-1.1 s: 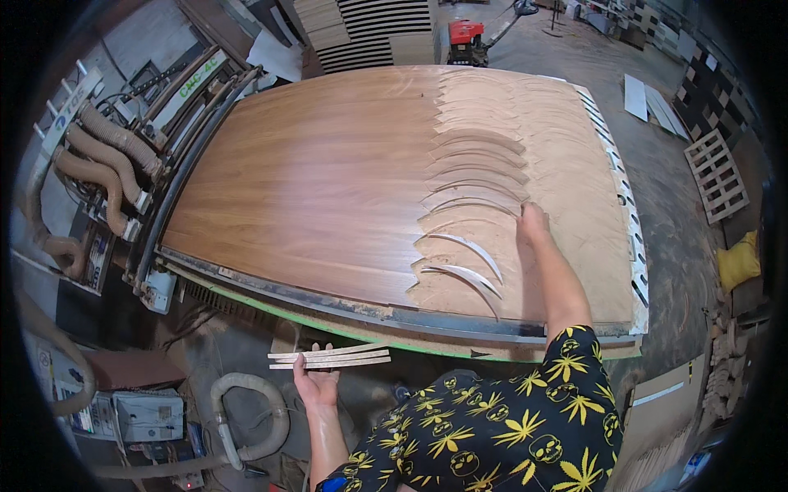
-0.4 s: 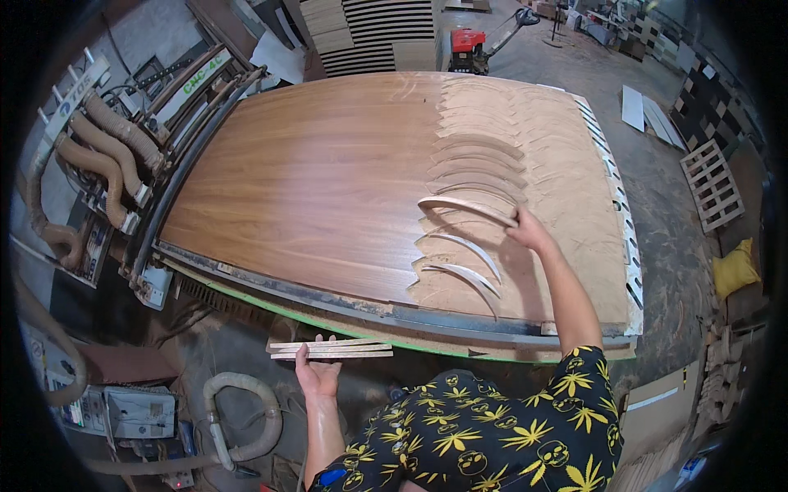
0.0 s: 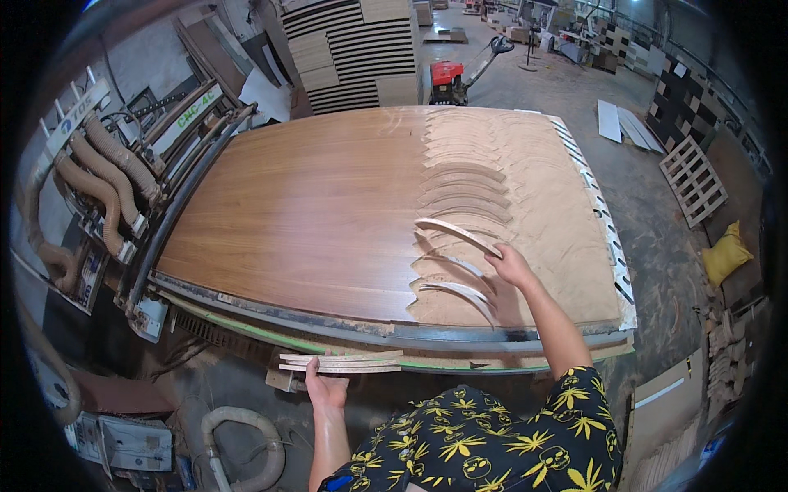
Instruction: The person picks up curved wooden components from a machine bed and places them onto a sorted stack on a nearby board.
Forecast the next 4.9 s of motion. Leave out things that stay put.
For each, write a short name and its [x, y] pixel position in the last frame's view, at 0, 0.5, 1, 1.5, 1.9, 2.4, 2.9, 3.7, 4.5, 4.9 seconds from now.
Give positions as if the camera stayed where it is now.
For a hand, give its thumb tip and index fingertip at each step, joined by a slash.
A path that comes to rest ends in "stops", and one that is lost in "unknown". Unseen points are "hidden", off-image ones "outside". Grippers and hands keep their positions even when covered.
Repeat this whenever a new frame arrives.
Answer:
stack of curved wooden pieces: [341, 363] [347, 357] [345, 353] [350, 370] [350, 383] [353, 376] [346, 384] [335, 377] [350, 382] [349, 386]
curved wooden piece: [459, 231] [361, 305] [347, 340] [352, 359] [350, 374] [353, 366] [347, 374] hidden hidden hidden
curved wooden piece: [463, 204] [463, 204] [463, 204] [463, 204] [451, 207] [456, 209] [463, 196] [319, 359] [350, 369] [349, 372]
left hand: [314, 358]/[324, 350] [322, 354]/[334, 342] [320, 351]/[325, 331] [312, 361]/[323, 351] [312, 377]/[319, 369] [318, 370]/[329, 362] [308, 378]/[317, 367] [317, 368]/[331, 352] [312, 373]/[323, 361] [313, 380]/[322, 368]
right hand: [487, 256]/[491, 253] [407, 321]/[409, 313] [393, 351]/[390, 340] [479, 228]/[483, 219] [484, 221]/[489, 210] [488, 221]/[492, 208] [486, 224]/[491, 210] [368, 369]/[358, 354] [498, 211]/[500, 205] [492, 210]/[498, 201]

